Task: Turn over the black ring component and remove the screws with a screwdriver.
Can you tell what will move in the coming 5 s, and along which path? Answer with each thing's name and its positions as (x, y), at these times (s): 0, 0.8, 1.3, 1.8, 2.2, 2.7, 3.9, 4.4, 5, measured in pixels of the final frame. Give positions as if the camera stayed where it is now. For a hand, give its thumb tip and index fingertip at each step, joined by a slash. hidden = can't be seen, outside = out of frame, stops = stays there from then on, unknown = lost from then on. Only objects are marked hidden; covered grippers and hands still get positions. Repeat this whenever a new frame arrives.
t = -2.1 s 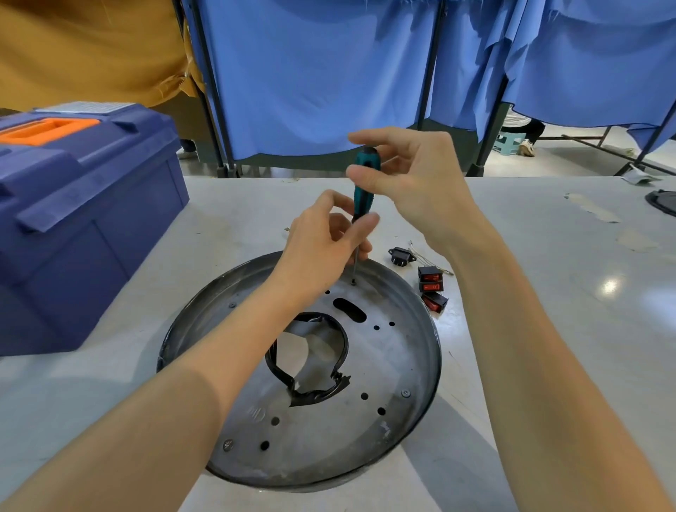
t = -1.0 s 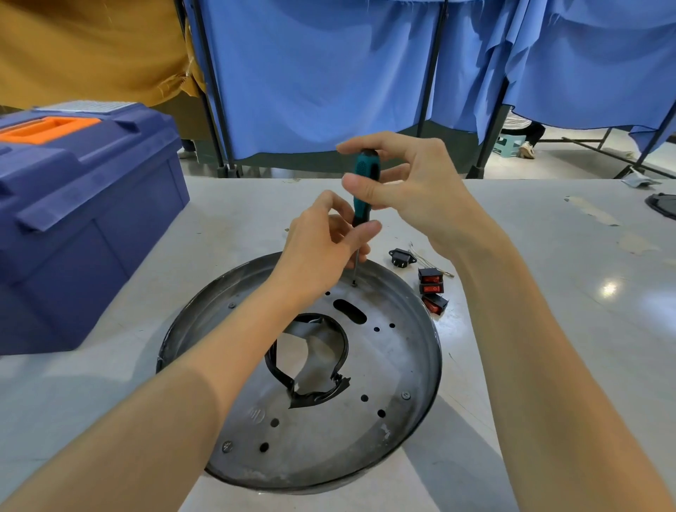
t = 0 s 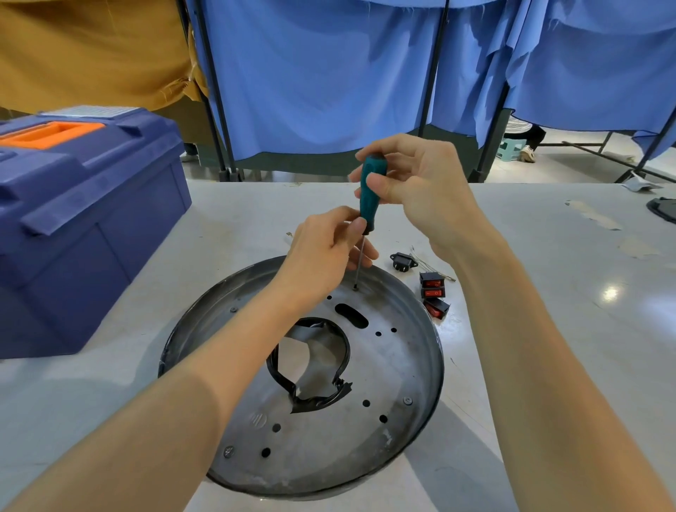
left hand: (360, 218)/(369, 228) (361, 215)/(372, 221) (361, 216)/(374, 228) (375, 223)/(369, 229) (371, 224)/(368, 225) (380, 224)/(362, 226) (378, 222)/(364, 226) (382, 224)/(367, 220) (369, 229)/(373, 230)
right hand: (370, 178)/(360, 156) (371, 180)/(358, 160) (368, 183)/(352, 159) (345, 178)/(338, 162) (358, 172)/(344, 155) (343, 181)/(337, 161) (346, 187)/(346, 154) (359, 175)/(358, 147) (378, 179)/(361, 156)

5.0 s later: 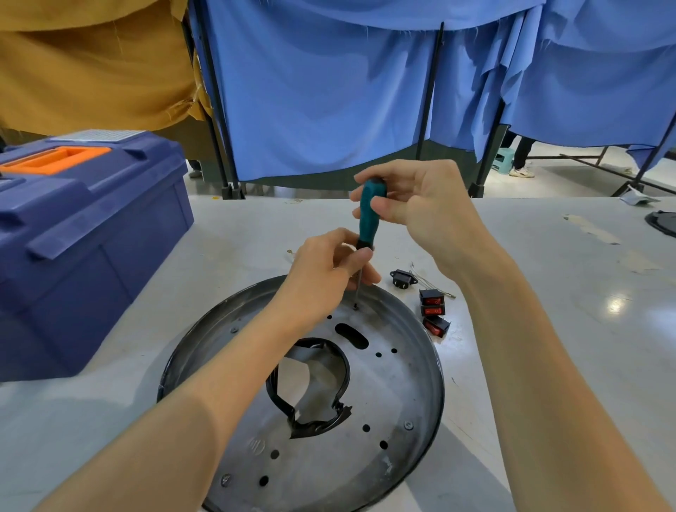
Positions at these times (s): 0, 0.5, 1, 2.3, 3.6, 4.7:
teal-handled screwdriver: (368, 229) (362, 228) (362, 231) (389, 207) (383, 270) (421, 211)
metal screw: (356, 307) (356, 307) (357, 308) (366, 287) hidden hidden
left hand: (368, 249)/(372, 249) (374, 244)/(362, 248) (381, 247)/(363, 244) (376, 276)/(364, 270) (355, 289)/(354, 286) (353, 288)/(360, 290)
right hand: (375, 200)/(359, 179) (357, 193)/(344, 178) (342, 198)/(339, 187) (395, 170)/(388, 150) (366, 278)/(362, 285) (425, 147)/(408, 157)

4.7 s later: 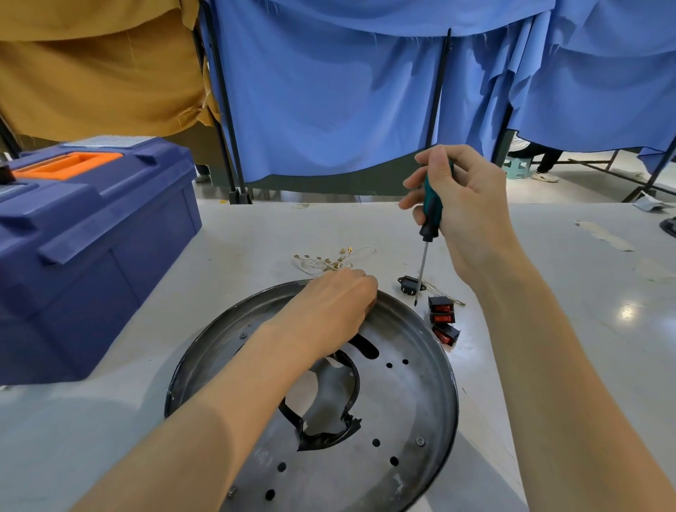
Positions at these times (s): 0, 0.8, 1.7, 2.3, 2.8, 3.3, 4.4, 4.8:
teal-handled screwdriver: (431, 217) (448, 248) (476, 279) (477, 263) (384, 270) (395, 271) (401, 264) (412, 272)
round metal plate with black ring: (312, 404) (311, 405) (312, 403) (312, 402) (310, 396) (316, 392) (327, 379) (337, 380)
metal screw: hidden hidden (458, 295) (468, 317) stops
left hand: (361, 294)/(368, 297) (367, 282)/(373, 281) (355, 298)/(354, 275) (344, 292)/(352, 282) (327, 282)/(340, 280) (307, 281)/(313, 273) (335, 290)/(338, 261) (283, 274)/(294, 268)
right hand: (435, 152)/(417, 163) (400, 194)/(407, 206) (467, 304)/(479, 301) (454, 275)/(471, 286) (353, 295)/(365, 293) (368, 296)/(379, 294) (383, 284)/(381, 283) (399, 297)/(403, 289)

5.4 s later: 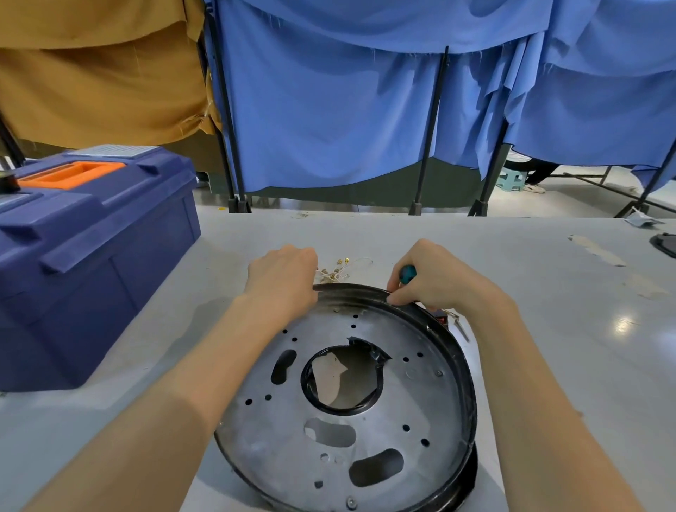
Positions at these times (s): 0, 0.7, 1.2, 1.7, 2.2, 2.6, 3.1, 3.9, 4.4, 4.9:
teal-handled screwdriver: (408, 276) (389, 238) (375, 247) (377, 247) (366, 247) (357, 238) (345, 239) (342, 239) (347, 239) (348, 240)
left hand: (310, 284)/(306, 274) (323, 289)/(330, 285) (322, 288)/(331, 275) (321, 290)/(333, 281) (325, 279)/(335, 266) (353, 242)/(366, 237) (360, 244)/(341, 255) (350, 251)/(344, 253) (355, 251)/(349, 257) (358, 252)/(346, 260)
right hand: (390, 297)/(391, 296) (393, 195)/(392, 205) (375, 208)/(375, 213) (377, 208)/(378, 213) (356, 212)/(361, 215) (334, 215)/(350, 190) (343, 218)/(350, 204) (327, 217)/(327, 195) (332, 214)/(333, 189) (340, 212)/(336, 197)

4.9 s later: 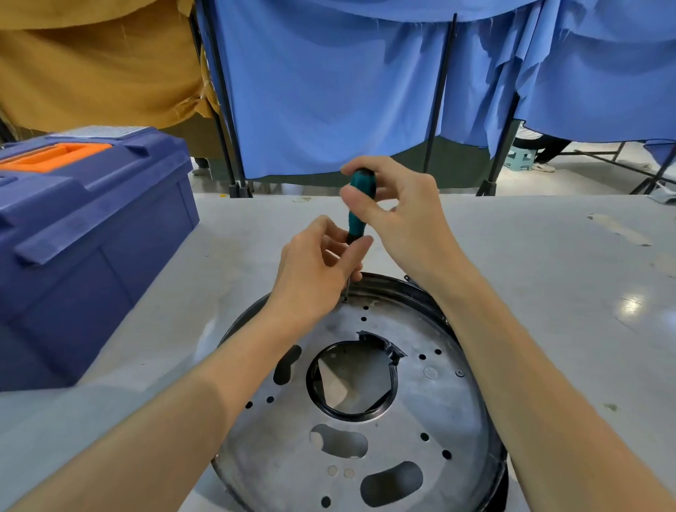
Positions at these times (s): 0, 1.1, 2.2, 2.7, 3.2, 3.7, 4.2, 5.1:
left hand: (368, 235)/(354, 244) (363, 230)/(355, 241) (360, 231)/(369, 233) (363, 228)/(365, 236) (369, 233)/(359, 244) (371, 235)/(354, 242) (363, 231)/(359, 242) (357, 224)/(366, 237)
right hand: (347, 191)/(342, 174) (340, 197)/(336, 161) (367, 199)/(348, 163) (354, 201)/(343, 162) (340, 195)/(340, 163) (333, 197)/(337, 161) (342, 197)/(342, 153) (354, 203)/(345, 155)

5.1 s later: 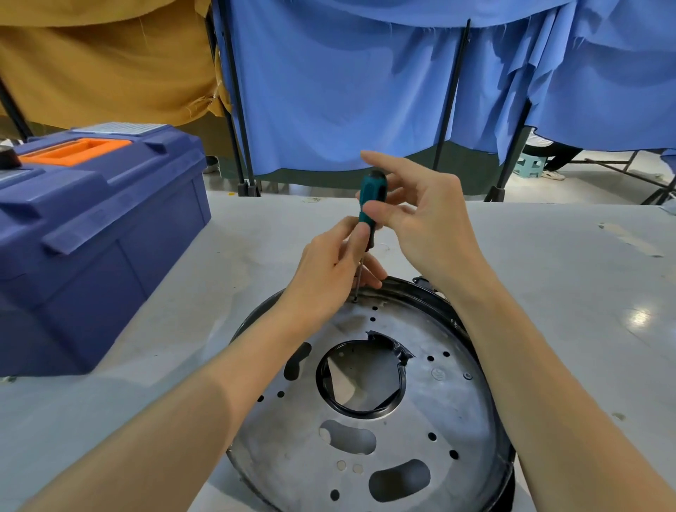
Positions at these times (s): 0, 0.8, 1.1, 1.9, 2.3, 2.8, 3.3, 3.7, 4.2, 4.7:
left hand: (370, 226)/(378, 238) (379, 237)/(377, 240) (375, 238)/(372, 238) (361, 233)/(384, 234) (377, 240)/(382, 230) (376, 243)/(392, 230) (376, 236)/(396, 234) (380, 240)/(395, 229) (363, 233)/(374, 237) (363, 242)/(376, 252)
right hand: (368, 205)/(361, 158) (357, 197)/(361, 158) (356, 195)/(353, 161) (359, 199)/(364, 171) (359, 203)/(361, 168) (370, 211)/(362, 164) (376, 213)/(363, 167) (362, 206)/(364, 164) (381, 204)/(370, 164) (378, 207)/(371, 173)

